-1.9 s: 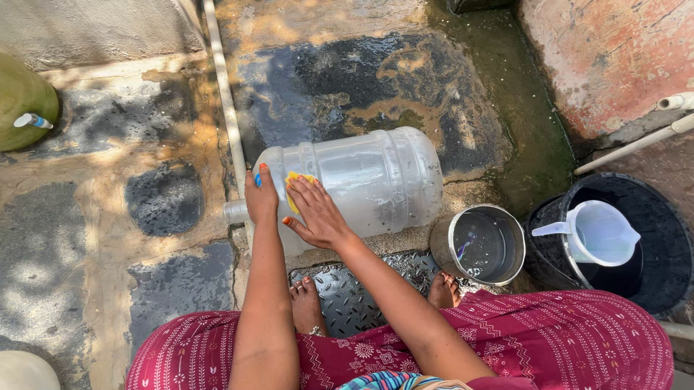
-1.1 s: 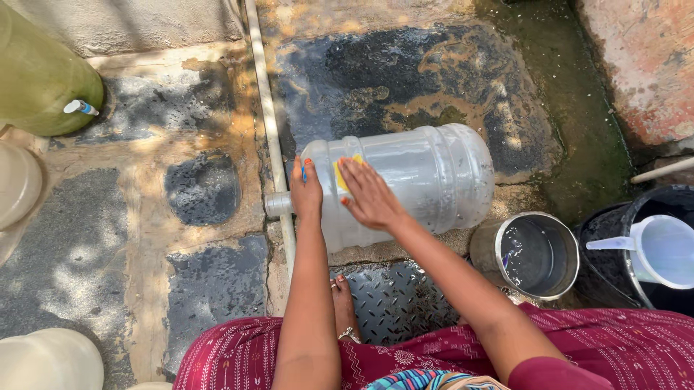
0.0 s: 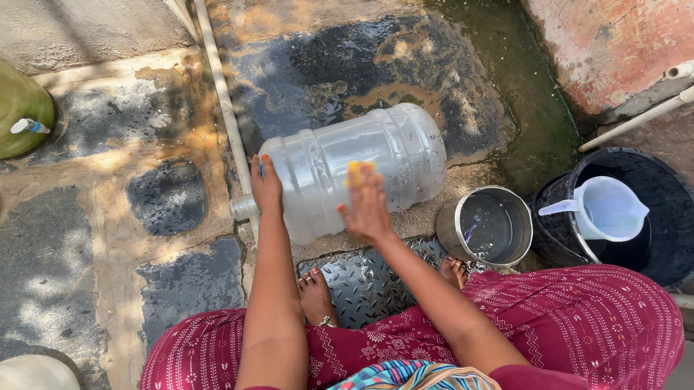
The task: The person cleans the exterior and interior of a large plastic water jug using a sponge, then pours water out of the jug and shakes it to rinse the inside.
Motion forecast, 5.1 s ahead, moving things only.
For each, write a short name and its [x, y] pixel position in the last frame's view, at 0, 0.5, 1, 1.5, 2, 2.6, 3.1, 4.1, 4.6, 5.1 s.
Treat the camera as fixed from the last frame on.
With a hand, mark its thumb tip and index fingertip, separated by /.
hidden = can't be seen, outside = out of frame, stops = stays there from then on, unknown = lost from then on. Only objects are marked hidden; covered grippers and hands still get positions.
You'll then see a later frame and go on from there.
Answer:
yellow sponge: [358, 173] [446, 153] [422, 139] [400, 154] [427, 146] [314, 193] [296, 186] [326, 189] [348, 173] [355, 175]
left hand: [266, 158]/[254, 155] [259, 166]/[249, 156] [279, 165]/[257, 155] [278, 164]/[259, 155] [282, 164]/[263, 154] [279, 161]/[263, 151] [280, 159]/[263, 149] [281, 162]/[268, 150] [281, 168]/[267, 157] [280, 170]/[265, 158]
right hand: [341, 204]/[357, 170] [426, 159]/[451, 141] [394, 149]/[426, 128] [382, 180]/[394, 142] [396, 172]/[421, 143] [308, 218]/[305, 192] [294, 213]/[296, 179] [329, 189]/[336, 180] [366, 174]/[362, 164] [369, 177]/[359, 165]

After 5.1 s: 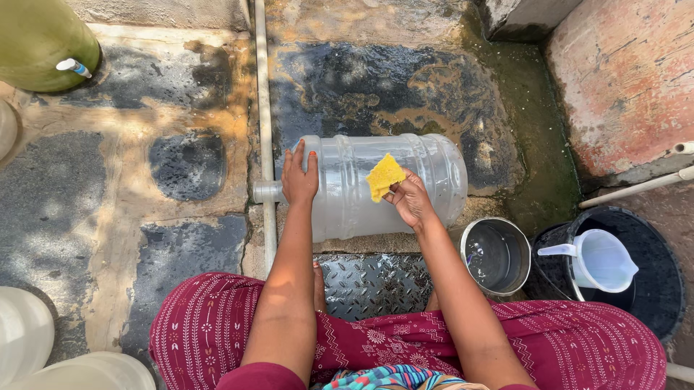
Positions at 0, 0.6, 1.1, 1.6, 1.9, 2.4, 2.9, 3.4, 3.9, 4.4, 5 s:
large clear plastic water jug: [376, 185] [378, 183] [377, 178] [368, 176] [371, 182] [375, 173] [376, 172] [372, 171] [369, 183] [371, 182] [378, 182]
yellow sponge: [384, 177] [486, 149] [352, 190] [460, 180] [460, 167] [381, 164] [330, 181] [357, 172] [384, 163] [441, 157] [325, 134]
left hand: [314, 155]/[301, 141] [314, 152]/[302, 139] [314, 147]/[303, 135] [298, 161]/[282, 153] [305, 151]/[284, 146] [309, 149]/[288, 141] [309, 145]/[291, 140] [300, 156]/[286, 149] [314, 153]/[296, 139] [316, 150]/[300, 136] [307, 147]/[303, 135]
right hand: [397, 181]/[390, 168] [484, 157]/[492, 144] [337, 223]/[337, 192] [454, 172]/[462, 176] [442, 167]/[467, 165] [356, 192]/[377, 157] [311, 221]/[320, 183] [469, 174]/[459, 176] [351, 191]/[380, 160] [416, 172]/[444, 151] [322, 144]/[324, 129]

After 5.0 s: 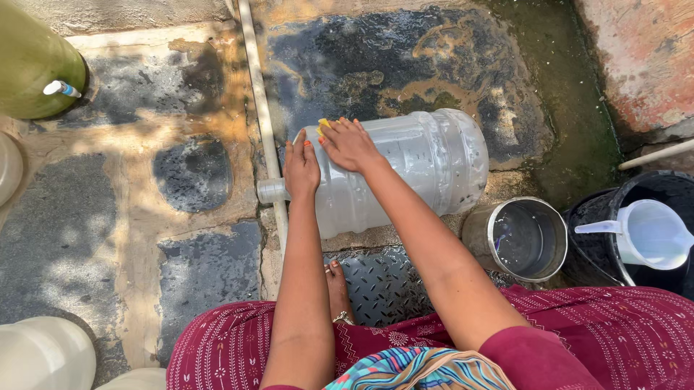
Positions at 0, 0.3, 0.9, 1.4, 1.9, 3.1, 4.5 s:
yellow sponge: [324, 128] [374, 193] [360, 170] [348, 151] [380, 197] [359, 196] [518, 178]
left hand: [307, 144]/[301, 131] [306, 143]/[301, 131] [313, 162]/[280, 170] [309, 152]/[285, 148] [311, 148]/[288, 146] [314, 152]/[283, 163] [266, 166]/[277, 169]
right hand: [322, 139]/[322, 122] [373, 226]/[370, 191] [487, 147]/[482, 156] [315, 188]/[322, 150] [349, 241]/[363, 195] [352, 221]/[353, 189] [465, 172]/[474, 170]

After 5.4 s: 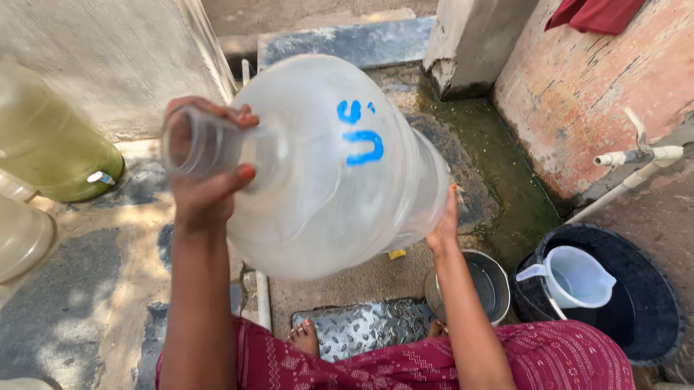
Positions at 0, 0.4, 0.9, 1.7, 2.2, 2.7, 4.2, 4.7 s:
large clear plastic water jug: [331, 168] [335, 198] [331, 195] [327, 216] [319, 234] [332, 203] [320, 194] [322, 215]
left hand: [255, 172]/[213, 111] [264, 173]/[244, 153] [196, 220]/[176, 187] [218, 232]/[205, 181] [236, 169]/[227, 152] [240, 186]/[230, 160] [77, 264]/[55, 178] [158, 278]/[139, 211]
right hand: [460, 188]/[439, 181] [442, 207]/[421, 202] [474, 207]/[456, 189] [468, 221]/[431, 217] [412, 228]/[390, 232] [435, 215]/[421, 204] [522, 209]/[475, 184] [474, 220]/[455, 199]

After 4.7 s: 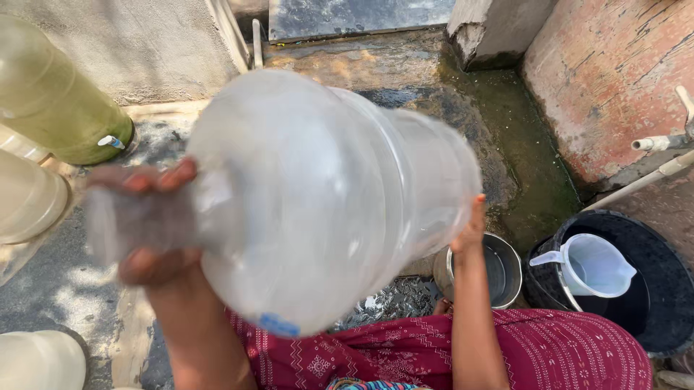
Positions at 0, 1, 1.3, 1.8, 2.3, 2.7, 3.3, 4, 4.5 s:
large clear plastic water jug: [325, 197] [334, 192] [340, 179] [322, 175] [329, 189] [338, 179] [333, 193] [377, 97] [396, 206]
left hand: [155, 256]/[136, 188] [221, 156]/[214, 136] [152, 204]/[148, 169] [87, 227]/[83, 159] [199, 165]/[188, 140] [199, 168]/[183, 142] [195, 156]/[182, 146] [204, 157]/[218, 153] [265, 180]/[262, 198]
right hand: [482, 206]/[463, 184] [443, 195]/[428, 190] [494, 194]/[481, 181] [552, 200]/[485, 179] [454, 193]/[441, 193] [459, 194]/[441, 183] [453, 198]/[440, 196] [542, 175]/[585, 69] [488, 160]/[506, 182]

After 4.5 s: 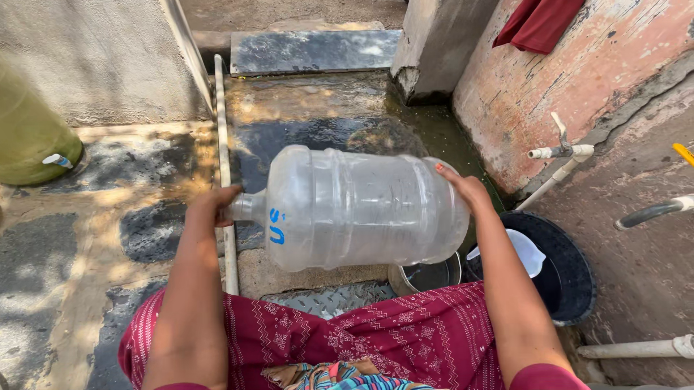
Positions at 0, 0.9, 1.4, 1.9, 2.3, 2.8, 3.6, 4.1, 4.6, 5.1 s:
large clear plastic water jug: [363, 209] [347, 194] [343, 196] [344, 196] [357, 212] [390, 103] [391, 116] [358, 209] [393, 120] [358, 197]
left hand: [241, 186]/[237, 204] [193, 133]/[213, 160] [191, 126]/[207, 109] [191, 130]/[169, 108] [237, 173]/[223, 194] [160, 140]/[170, 131] [180, 130]/[183, 132] [238, 182]/[234, 204] [168, 137]/[173, 142] [235, 176]/[231, 194]
right hand: [440, 168]/[455, 188] [448, 168]/[438, 173] [434, 183]/[430, 186] [437, 180]/[432, 185] [430, 169]/[444, 190] [544, 134]/[522, 99] [507, 139]/[491, 117] [437, 170]/[438, 186] [508, 142]/[489, 120] [442, 167]/[445, 179]

